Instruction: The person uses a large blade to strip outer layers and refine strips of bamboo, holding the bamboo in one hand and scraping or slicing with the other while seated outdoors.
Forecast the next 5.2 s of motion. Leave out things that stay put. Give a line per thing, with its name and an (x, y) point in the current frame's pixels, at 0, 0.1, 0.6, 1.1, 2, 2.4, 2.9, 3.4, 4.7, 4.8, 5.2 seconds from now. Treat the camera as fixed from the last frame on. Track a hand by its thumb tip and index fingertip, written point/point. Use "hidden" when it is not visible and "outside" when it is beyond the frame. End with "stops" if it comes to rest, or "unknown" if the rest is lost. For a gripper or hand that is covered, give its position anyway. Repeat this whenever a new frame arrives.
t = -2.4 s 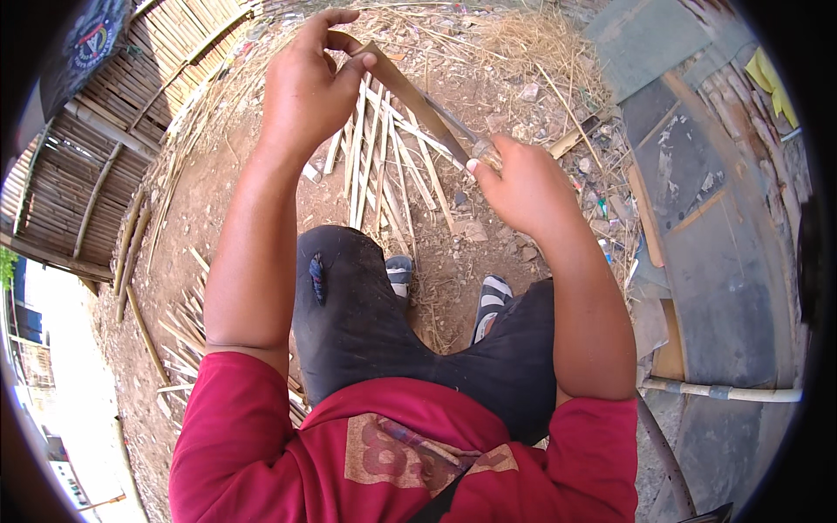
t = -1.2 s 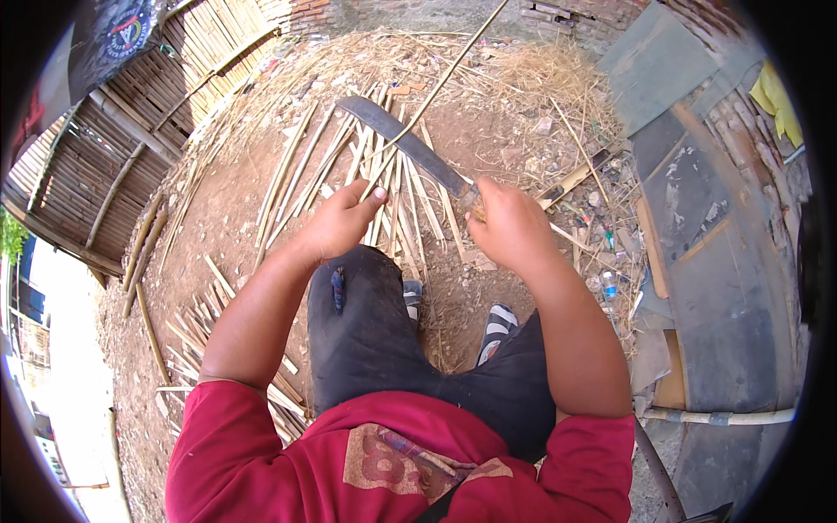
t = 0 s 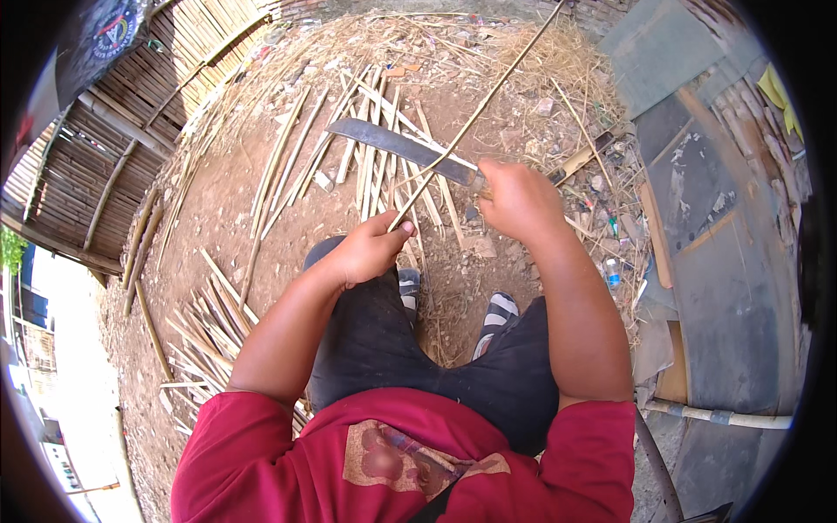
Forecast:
machete with dark blade: (411, 150) (409, 157) (428, 137) (420, 153) (421, 125) (416, 103) (478, 100) (468, 105) (465, 135) (450, 146) (456, 122)
long bamboo strip with dark end: (458, 139) (459, 144) (465, 144) (467, 145) (439, 128) (432, 105) (469, 116) (471, 113) (495, 133) (489, 128) (486, 118)
left hand: (413, 226)/(410, 240) (412, 231)/(409, 244) (418, 231)/(414, 245) (415, 234)/(412, 250) (360, 238)/(353, 234) (392, 176)/(373, 190) (437, 175)/(421, 178) (426, 179)/(410, 183) (422, 212)/(408, 199) (418, 210)/(403, 198) (416, 205)/(402, 195)
right hand: (491, 201)/(491, 183) (492, 204)/(490, 187) (497, 191)/(499, 173) (498, 200)/(498, 185) (494, 173)/(496, 157) (477, 156)/(478, 139) (528, 156)/(526, 141) (513, 160)/(524, 148) (529, 183)/(529, 170) (515, 187)/(513, 172) (514, 174)/(517, 160)

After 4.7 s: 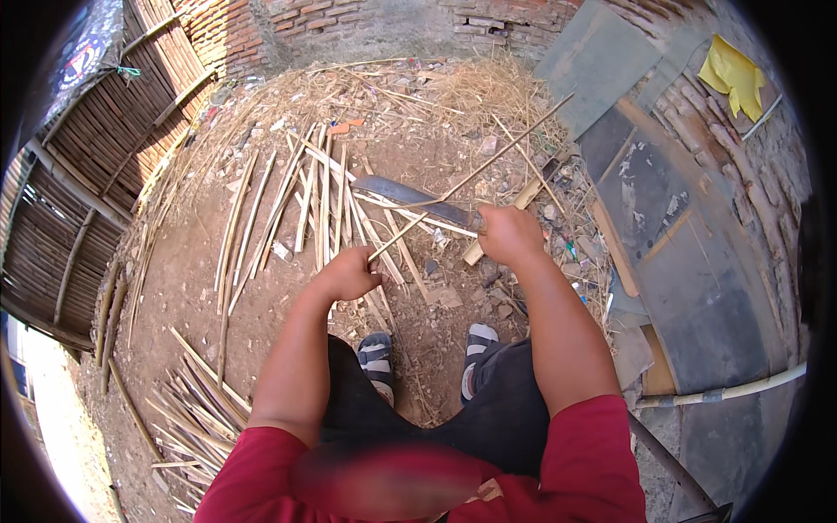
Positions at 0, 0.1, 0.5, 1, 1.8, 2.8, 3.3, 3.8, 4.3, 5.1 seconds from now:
machete with dark blade: (418, 200) (405, 213) (409, 188) (493, 150) (462, 160) (432, 187) (406, 191) (397, 185) (415, 179) (460, 152)
long bamboo strip with dark end: (447, 194) (442, 189) (437, 180) (445, 188) (394, 211) (363, 268) (372, 263) (358, 246) (331, 269) (300, 271)
left hand: (386, 283)/(371, 271) (382, 281)/(366, 271) (380, 277)/(365, 269) (375, 284)/(364, 271) (281, 352)/(271, 341) (258, 429)/(246, 407) (320, 394)/(292, 361) (291, 371)/(280, 370) (263, 381)/(258, 396) (254, 364)/(240, 374)
right hand: (486, 238)/(485, 224) (473, 244)/(470, 230) (471, 232)/(472, 218) (522, 212)/(529, 196) (506, 220)/(506, 200) (492, 231)/(485, 214) (483, 241)/(470, 219) (481, 238)/(468, 219) (481, 232)/(474, 217) (502, 223)/(505, 191)

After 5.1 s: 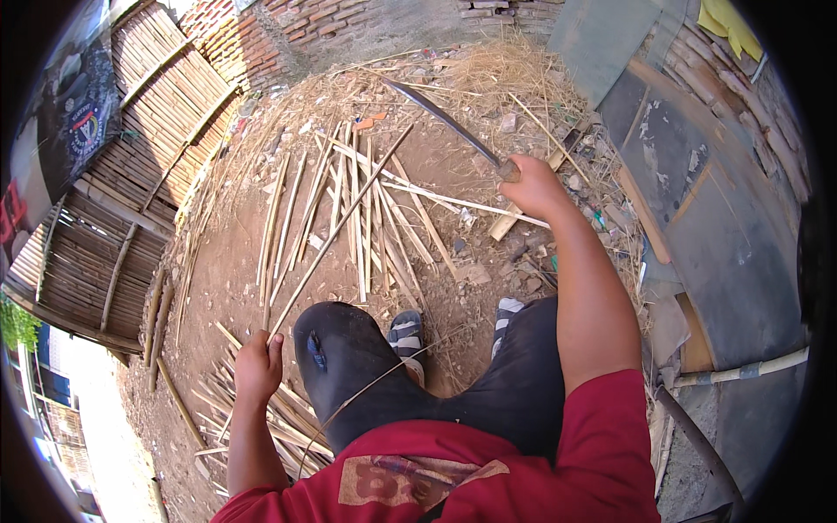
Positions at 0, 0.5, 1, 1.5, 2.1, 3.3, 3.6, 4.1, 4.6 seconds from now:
machete with dark blade: (455, 126) (375, 175) (463, 122) (473, 127) (476, 130) (432, 127) (382, 183) (391, 192) (386, 226)
long bamboo strip with dark end: (320, 251) (315, 267) (319, 325) (383, 344) (311, 270) (256, 231) (375, 174) (389, 199) (401, 215)
left hand: (279, 336)/(268, 347) (280, 342)/(267, 349) (320, 428)/(305, 425) (340, 434)/(325, 433) (336, 400)/(326, 380) (248, 303)/(225, 297) (348, 228)/(326, 229) (370, 234)/(348, 243) (381, 244)/(361, 250)
right hand: (504, 188)/(506, 158) (455, 214)/(449, 192) (491, 190)/(509, 164) (497, 193)/(514, 168) (499, 192)/(515, 169) (477, 186)/(485, 162) (462, 215)/(454, 187) (464, 211)/(458, 186) (454, 231)/(458, 206)

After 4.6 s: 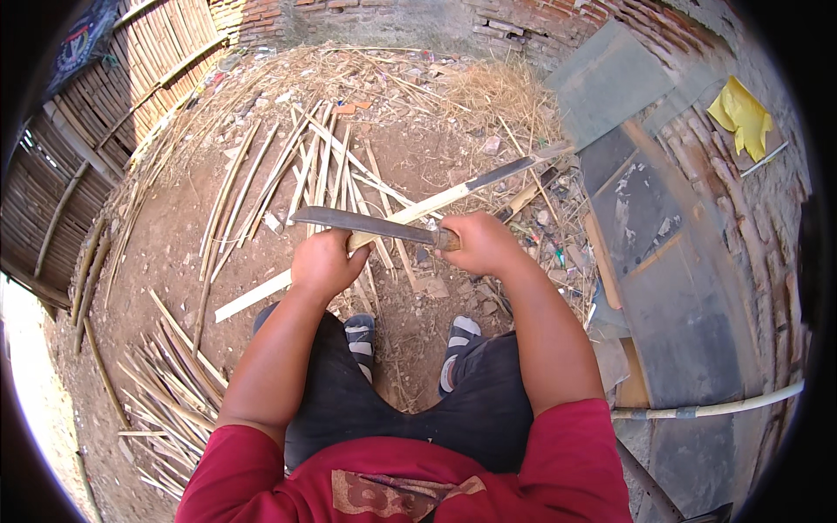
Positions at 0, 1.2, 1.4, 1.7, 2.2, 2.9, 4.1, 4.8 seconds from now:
machete with dark blade: (377, 226) (417, 177) (486, 140) (407, 199) (416, 189) (385, 188) (366, 185) (408, 171)
long bamboo strip with dark end: (398, 220) (394, 212) (390, 207) (394, 215) (382, 213) (353, 216) (347, 208) (370, 208)
left hand: (370, 246)/(345, 247) (373, 251)/(343, 252) (369, 251)/(339, 250) (371, 254)/(343, 253) (370, 250)/(348, 245) (340, 254)/(326, 251) (329, 252)/(315, 251) (350, 250)/(332, 250)
right hand: (449, 248)/(455, 223) (474, 229)/(483, 215) (491, 219)/(504, 210) (464, 239)/(473, 220) (459, 238)/(477, 211) (433, 241)/(456, 219) (421, 230)/(443, 205) (450, 215)/(472, 203)

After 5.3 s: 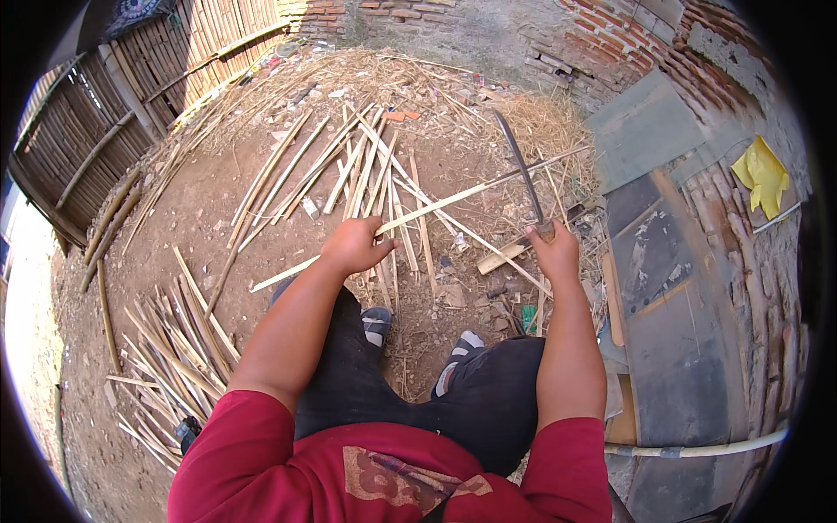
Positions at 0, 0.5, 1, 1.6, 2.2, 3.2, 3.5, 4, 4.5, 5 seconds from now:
machete with dark blade: (524, 170) (514, 164) (530, 163) (453, 192) (467, 186) (475, 171) (418, 214) (424, 204) (429, 200) (415, 214)
long bamboo strip with dark end: (421, 212) (406, 216) (392, 221) (392, 216) (403, 216) (414, 203) (414, 206) (409, 205) (407, 204) (414, 205)
left hand: (396, 245)/(373, 240) (387, 245)/(368, 240) (384, 242)/(377, 235) (381, 239)/(365, 235) (385, 244)/(364, 242) (381, 240)/(359, 238) (379, 238)/(357, 237) stops
right hand: (527, 230)/(544, 227) (523, 219)/(541, 215) (537, 213)/(548, 212) (490, 231)/(502, 223) (494, 234)/(507, 222) (498, 227)/(511, 211) (480, 247)/(479, 228) (482, 238)/(486, 223) (480, 239)/(486, 225) (474, 244)/(480, 229)

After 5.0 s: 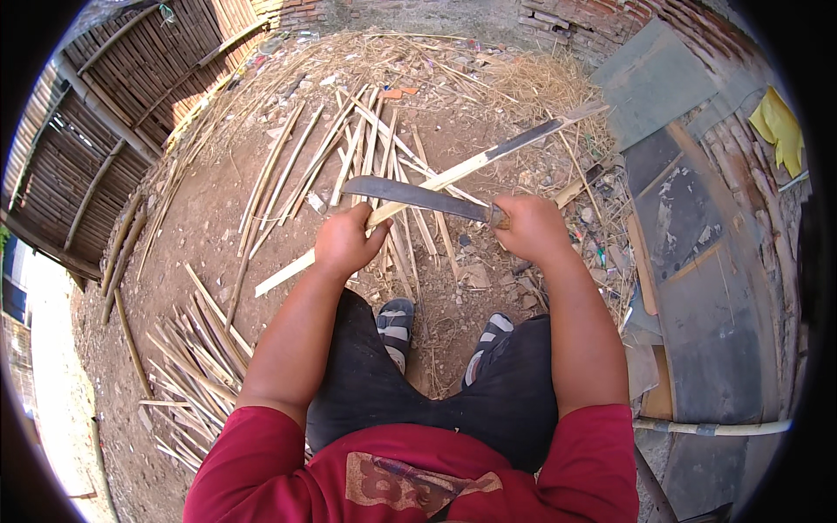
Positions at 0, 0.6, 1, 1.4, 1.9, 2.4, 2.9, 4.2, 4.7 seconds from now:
machete with dark blade: (426, 199) (418, 207) (433, 178) (466, 153) (494, 132) (503, 133) (499, 127) (507, 130) (496, 128)
right hand: (494, 226)/(500, 207) (489, 228)/(493, 211) (481, 226)/(493, 206) (503, 206)/(525, 194) (520, 195)/(532, 182) (526, 195)/(543, 181) (521, 191)/(534, 176) (523, 193)/(539, 184) (519, 197)/(531, 184)

